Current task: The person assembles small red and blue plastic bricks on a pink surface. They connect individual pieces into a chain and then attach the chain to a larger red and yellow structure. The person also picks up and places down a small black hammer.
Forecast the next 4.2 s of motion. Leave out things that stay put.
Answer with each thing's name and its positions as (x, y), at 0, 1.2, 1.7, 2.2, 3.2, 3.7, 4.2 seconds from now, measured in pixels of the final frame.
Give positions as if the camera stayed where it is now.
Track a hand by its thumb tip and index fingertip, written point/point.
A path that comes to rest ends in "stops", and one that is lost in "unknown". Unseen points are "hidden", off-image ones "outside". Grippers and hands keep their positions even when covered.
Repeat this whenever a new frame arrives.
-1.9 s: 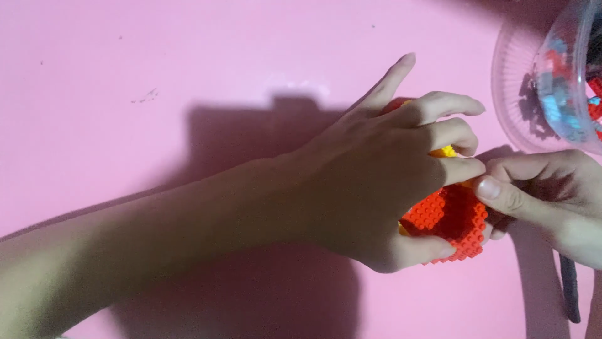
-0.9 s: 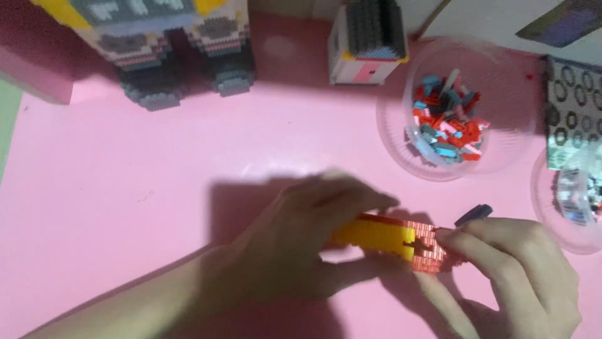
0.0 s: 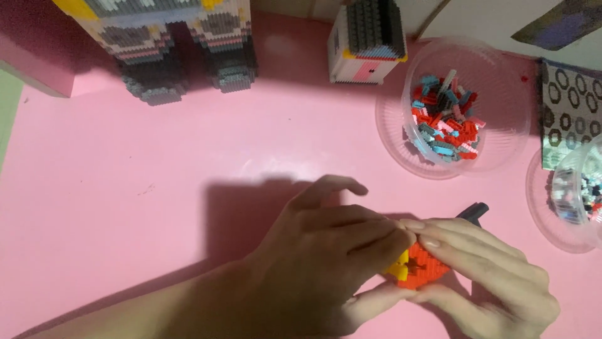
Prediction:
red and yellow brick house model: (404, 260) (410, 230) (414, 248) (417, 250) (412, 246) (422, 247) (429, 251)
left hand: (406, 273)/(401, 240) (409, 247)/(405, 218) (413, 262)/(418, 215) (414, 260)/(424, 216) (402, 273)/(412, 220) (413, 265)/(421, 228) (412, 269)/(429, 227)
right hand: (403, 294)/(423, 238) (411, 270)/(469, 217) (416, 280)/(441, 225) (419, 280)/(446, 225) (412, 271)/(419, 216) (405, 282)/(437, 208) (425, 279)/(446, 225)

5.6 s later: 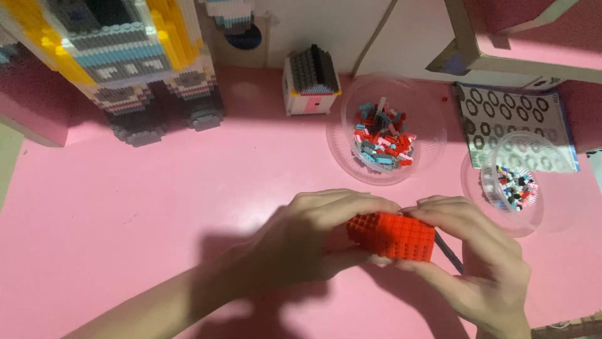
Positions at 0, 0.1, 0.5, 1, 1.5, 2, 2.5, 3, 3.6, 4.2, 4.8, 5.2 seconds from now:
red and yellow brick house model: (393, 235) (393, 238) (396, 235) (402, 235) (404, 224) (407, 225) (403, 213) (391, 201) (399, 191) (420, 189) (443, 224) (441, 236)
left hand: (379, 255)/(393, 212) (389, 268)/(398, 218) (388, 255)/(399, 217) (382, 243)/(389, 227) (377, 230)/(388, 228) (372, 228)/(379, 219) (370, 235)/(361, 156) (378, 243)/(370, 243) (399, 247)/(364, 258) (388, 241)/(368, 245) (412, 249)/(413, 222) (418, 269)/(421, 215)
right hand: (395, 265)/(417, 214) (400, 264)/(413, 217) (396, 257)/(411, 217) (392, 253)/(407, 221) (403, 254)/(426, 210) (409, 250)/(417, 215) (433, 222)/(438, 201) (433, 222)/(416, 193) (427, 201)/(391, 188) (430, 212)/(397, 197) (415, 252)/(392, 218) (406, 252)/(383, 232)

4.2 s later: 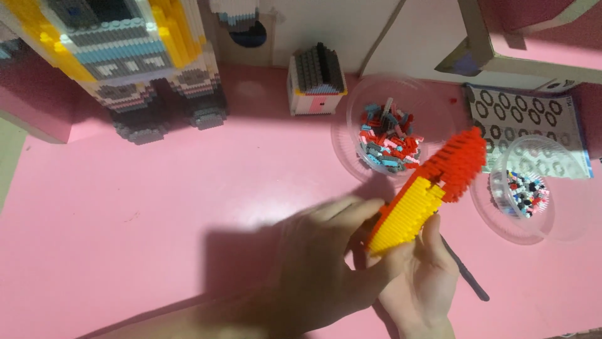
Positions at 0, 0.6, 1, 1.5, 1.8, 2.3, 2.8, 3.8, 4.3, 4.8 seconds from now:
red and yellow brick house model: (425, 193) (448, 230) (446, 243) (432, 244) (420, 255) (417, 238) (406, 229) (408, 236) (400, 224) (401, 228)
left hand: (390, 246)/(369, 249) (415, 257)/(416, 228) (422, 278)/(425, 221) (410, 261)/(421, 238) (410, 269)/(420, 240) (406, 252)/(422, 235) (400, 243)/(419, 233) (397, 245)/(415, 222) (393, 239)/(407, 223) (392, 245)/(401, 242)
right hand: (434, 216)/(400, 200) (418, 257)/(396, 221) (409, 257)/(386, 235) (438, 308)/(494, 214) (422, 294)/(433, 241) (419, 280)/(449, 251) (422, 253)/(439, 242) (427, 258)/(443, 241) (427, 249)/(437, 239) (430, 250)/(442, 250)

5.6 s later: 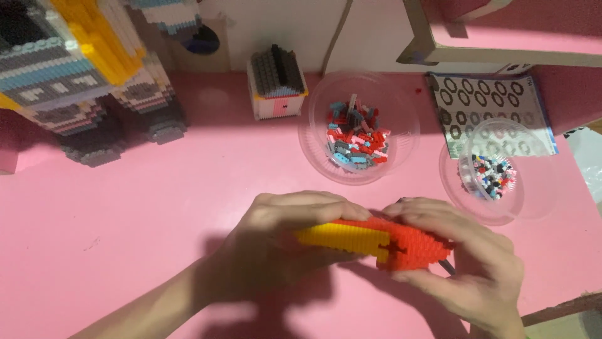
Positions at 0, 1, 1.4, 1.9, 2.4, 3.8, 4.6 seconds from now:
red and yellow brick house model: (374, 240) (350, 213) (349, 227) (339, 241) (335, 232) (357, 188) (323, 185)
left hand: (355, 254)/(377, 224) (317, 179)/(337, 209) (327, 201)/(322, 242) (325, 214)/(339, 240) (327, 201)/(325, 235) (321, 199)/(334, 182) (301, 200)/(296, 213)
right hand: (393, 277)/(406, 219) (407, 221)/(376, 206) (396, 269)/(442, 248) (372, 262)/(367, 222) (326, 271)/(339, 218) (377, 205)/(357, 208) (351, 201)/(324, 194)

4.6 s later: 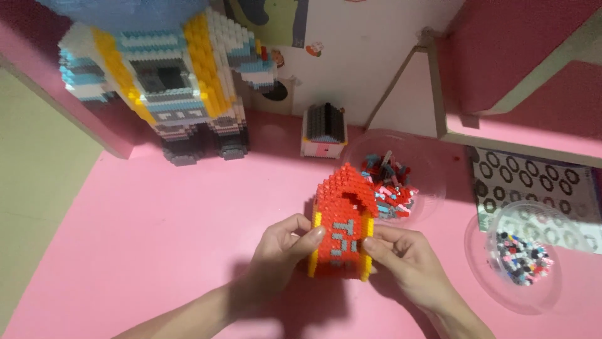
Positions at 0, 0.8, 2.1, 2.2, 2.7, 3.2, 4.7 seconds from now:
red and yellow brick house model: (343, 223) (349, 242) (351, 272) (358, 271) (363, 268) (358, 267) (489, 239)
left hand: (321, 231)/(316, 241) (337, 274)/(321, 269) (363, 316)/(351, 257) (365, 311)/(354, 272) (349, 309)/(349, 246) (348, 293)/(346, 245) (339, 274)/(328, 217)
right hand: (364, 243)/(343, 232) (362, 249)/(345, 254) (357, 249)/(349, 248) (364, 248)/(352, 246) (369, 249)/(356, 245) (364, 244)/(353, 245) (518, 254)/(480, 190)

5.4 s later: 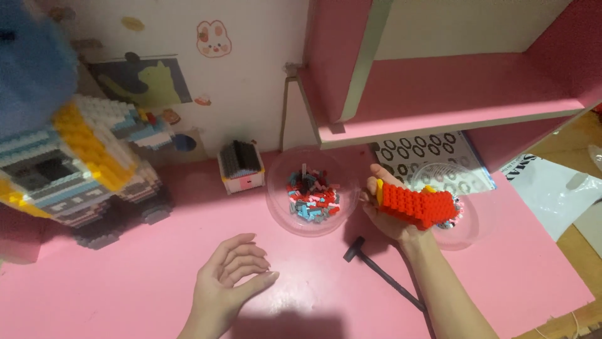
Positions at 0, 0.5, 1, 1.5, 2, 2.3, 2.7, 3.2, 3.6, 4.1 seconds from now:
red and yellow brick house model: (416, 204) (414, 211) (365, 265) (320, 271) (308, 265) (304, 252) (295, 252) (290, 254) (283, 255) (281, 252)
left hand: (274, 278)/(255, 241) (274, 276)/(255, 239) (266, 271)/(284, 271) (279, 279)/(299, 269) (272, 263)/(293, 262) (274, 294)/(279, 244) (269, 277)/(275, 243) (259, 267)/(271, 240) (250, 261)/(265, 245) (245, 258)/(263, 246)
right hand: (389, 181)/(374, 169) (411, 187)/(371, 171) (401, 257)/(347, 207) (349, 279)/(309, 219) (336, 277)/(305, 220) (336, 257)/(314, 209) (332, 252)/(314, 206) (310, 288)/(308, 212) (299, 288)/(299, 221) (299, 261)/(302, 228)

